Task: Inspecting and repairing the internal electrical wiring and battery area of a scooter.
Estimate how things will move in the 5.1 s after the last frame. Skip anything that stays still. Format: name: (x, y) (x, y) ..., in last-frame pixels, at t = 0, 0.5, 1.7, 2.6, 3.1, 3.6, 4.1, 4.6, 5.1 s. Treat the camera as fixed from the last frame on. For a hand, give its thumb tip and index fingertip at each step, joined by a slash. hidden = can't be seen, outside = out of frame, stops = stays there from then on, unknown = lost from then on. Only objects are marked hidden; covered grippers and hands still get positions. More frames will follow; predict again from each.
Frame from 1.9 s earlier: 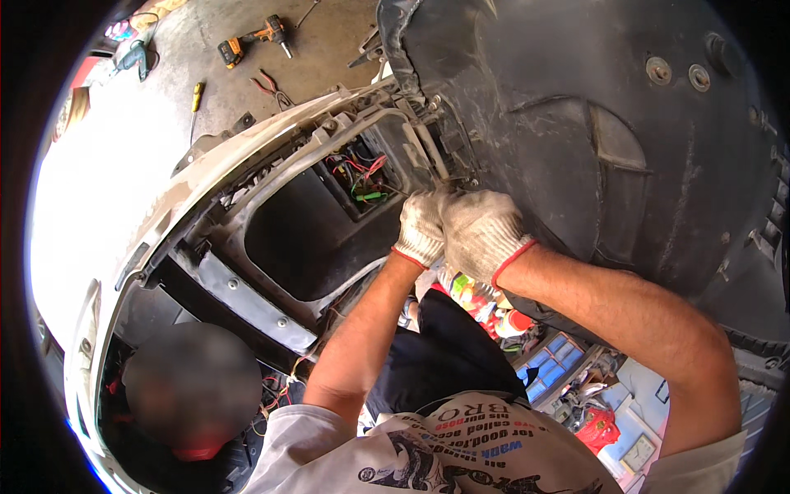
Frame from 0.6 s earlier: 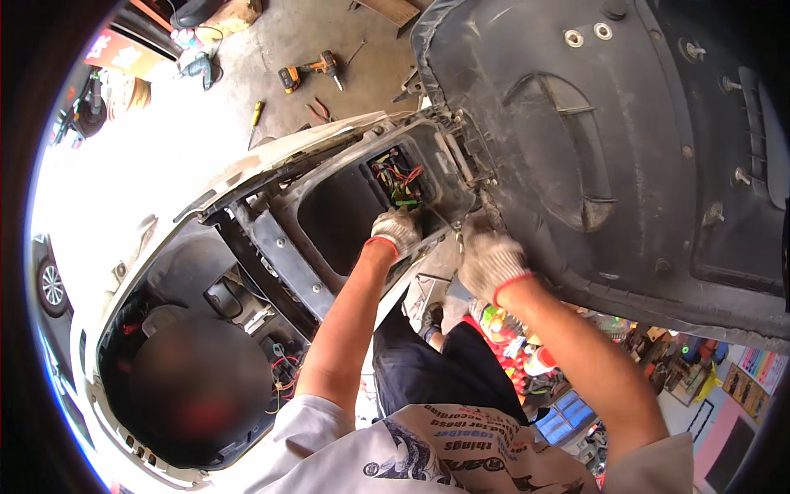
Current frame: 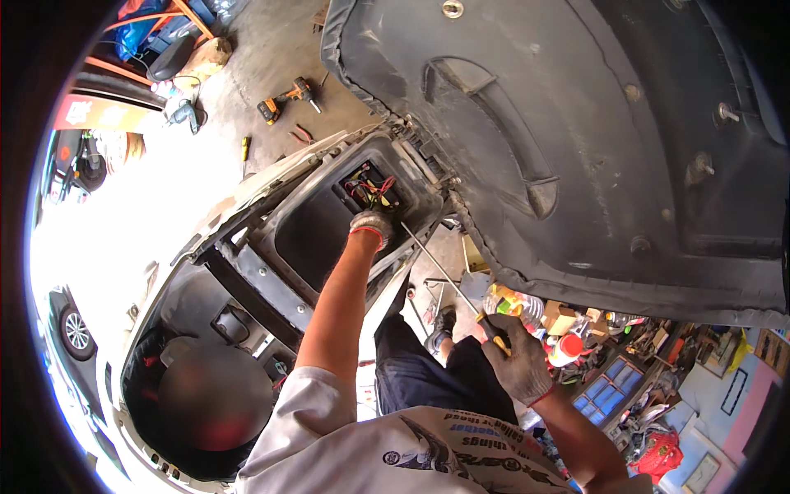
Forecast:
long screwdriver with yellow and black handle: (469, 304) (482, 312) (501, 332) hidden hidden hidden hidden hidden hidden
left hand: (390, 219)/(387, 214) (386, 219)/(387, 211) (374, 234)/(363, 211) (380, 416)/(373, 407) (392, 452)/(381, 446) (393, 453)/(383, 446) (378, 417)/(368, 408) (353, 383)/(350, 375) (351, 398)/(346, 390)
right hand: (489, 344)/(497, 323) (500, 361)/(512, 338) (513, 365)/(518, 351) (498, 341)/(498, 344) (472, 313)/(474, 312) (465, 317)/(466, 313) (505, 317)/(508, 313) (508, 333)/(513, 328) (538, 315)/(539, 309)

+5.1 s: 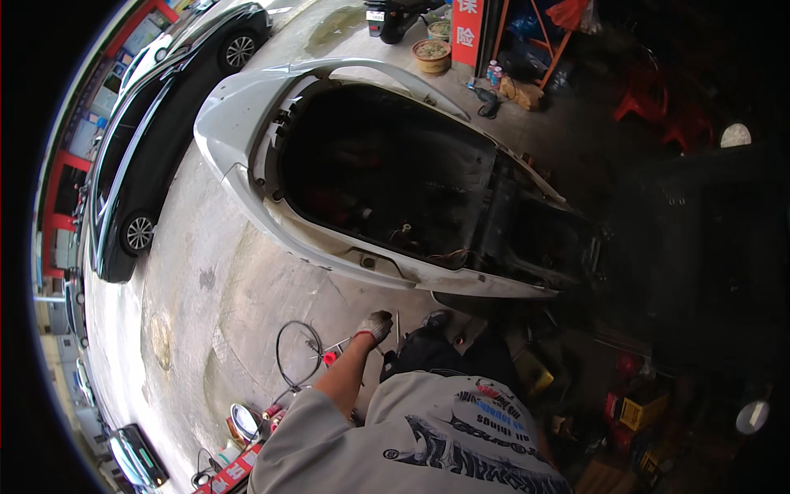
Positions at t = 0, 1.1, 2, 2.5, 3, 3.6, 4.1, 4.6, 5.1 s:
clear plastic bottle with orange cap: hidden hidden (377, 113) (393, 105) (366, 132) (367, 168) (358, 164) (366, 162) (365, 156)
left hand: (390, 321)/(390, 315) (350, 157)/(345, 158) (390, 117)/(350, 115) (402, 113)/(360, 105) (360, 124)/(347, 132) (360, 158)/(363, 161) (345, 159)/(345, 158) (352, 160)/(359, 159) (336, 163)/(335, 179)
right hand: (523, 435)/(526, 434) (550, 349)/(548, 353) (545, 357)/(544, 361) (534, 354)/(532, 357) (533, 348)/(530, 351) (526, 362)/(524, 367) (527, 376)/(524, 380) (530, 386)/(526, 389) (524, 390)/(520, 393)

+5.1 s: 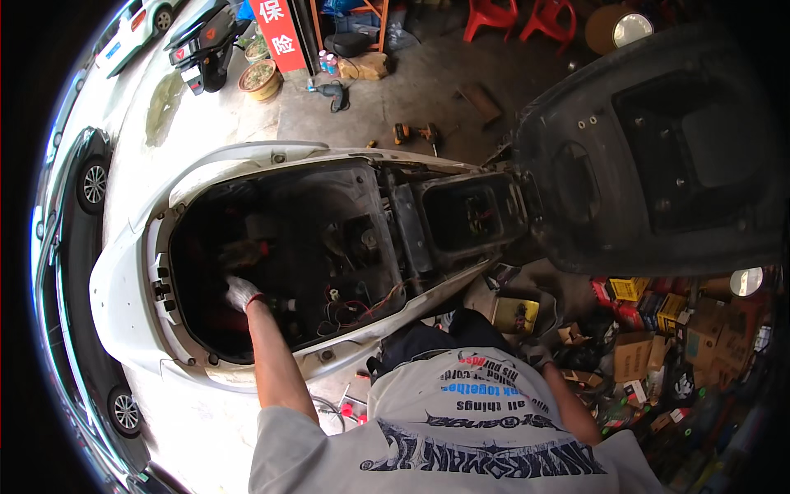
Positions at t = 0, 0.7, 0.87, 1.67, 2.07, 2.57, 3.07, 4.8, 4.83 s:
black hinged scooter seat: (642, 161) (642, 161) (642, 161) (642, 161) (642, 161) (662, 181) (664, 174) (348, 249) (346, 242)
left hand: (225, 271)/(234, 282) (337, 260)/(331, 253) (408, 249)/(404, 242) (492, 272)/(481, 267) (538, 263)/(525, 251) (598, 288)/(601, 250) (612, 281)/(628, 245) (375, 330)/(375, 321) (379, 332)/(376, 324)
right hand: (520, 347)/(519, 350) (537, 311)/(534, 312) (539, 301)/(535, 304) (549, 293)/(545, 292) (586, 229)/(582, 228) (597, 230)/(593, 228) (599, 260)/(596, 255) (521, 292)/(517, 294) (523, 295)/(519, 300)

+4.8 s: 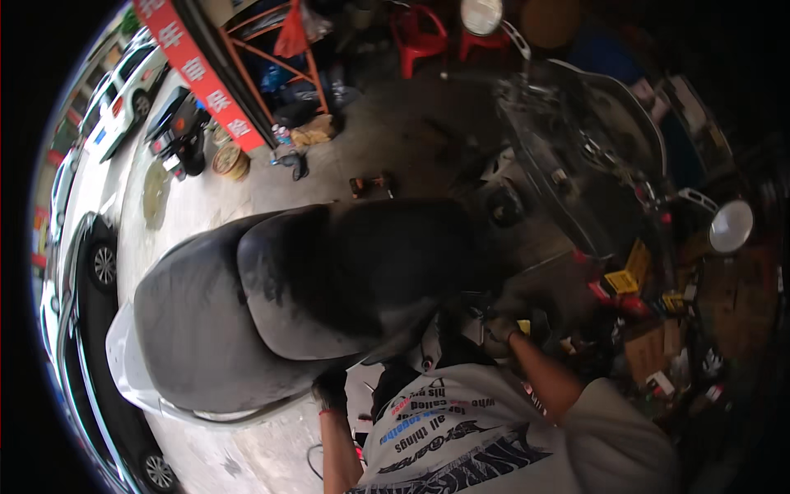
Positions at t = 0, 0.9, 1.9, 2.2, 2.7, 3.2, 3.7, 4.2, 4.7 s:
left hand: (340, 374)/(339, 366) (325, 377)/(324, 376) (342, 386)/(338, 388) (335, 373)/(331, 377) (339, 379)/(333, 383) (346, 407)/(344, 402) (340, 392)/(337, 386) (355, 400)/(352, 396) (392, 450)/(390, 448)
right hand: (485, 321)/(484, 327) (503, 334)/(500, 338) (507, 342)/(503, 345) (524, 317)/(520, 320) (557, 199)/(556, 209) (556, 177)/(556, 185) (560, 180)/(550, 191) (497, 264)/(496, 268) (407, 348)/(412, 349)

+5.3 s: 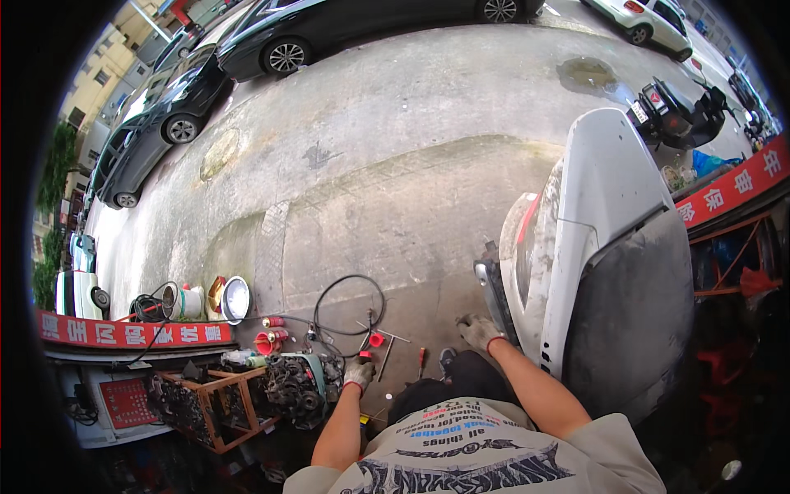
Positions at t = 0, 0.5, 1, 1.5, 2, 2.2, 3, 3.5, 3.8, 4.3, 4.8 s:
left hand: (373, 367)/(373, 362) (334, 325)/(331, 325) (359, 210)/(355, 209) (440, 114)/(438, 113) (581, 117)/(580, 115) (619, 137)/(620, 139) (700, 284)/(701, 281) (710, 416)/(703, 422) (696, 463)/(689, 465) (699, 463)/(697, 460) (702, 489)/(700, 490)
right hand: (463, 326)/(465, 324) (429, 229)/(431, 234) (477, 157)/(477, 163) (559, 151)/(556, 155) (613, 214)/(608, 215) (614, 244)/(609, 240) (628, 245)/(630, 241) (648, 273)/(649, 273) (688, 267)/(688, 268) (706, 293)/(706, 291) (691, 295)/(690, 296)

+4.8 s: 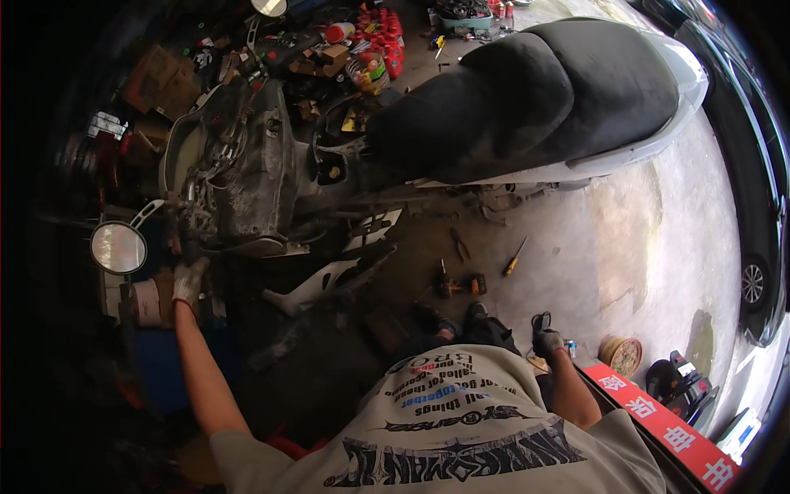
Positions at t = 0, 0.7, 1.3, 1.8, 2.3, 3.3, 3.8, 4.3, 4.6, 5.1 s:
scooter handlebar with mirrors: (222, 151) (211, 161) (218, 107) stops
left hand: (206, 256)/(205, 259) (180, 264)/(169, 262) (241, 298)/(252, 291) (360, 238)/(357, 227) (356, 174)/(345, 162) (319, 155)/(311, 154) (316, 157)/(314, 160) (317, 158)/(315, 162) (311, 156)/(305, 160) (318, 164)/(314, 167)
right hand: (537, 350)/(536, 349) (524, 323)/(525, 324) (485, 297)/(484, 300) (446, 293)/(447, 285) (451, 253)/(451, 252) (436, 248)/(435, 244) (439, 252)/(437, 249) stops

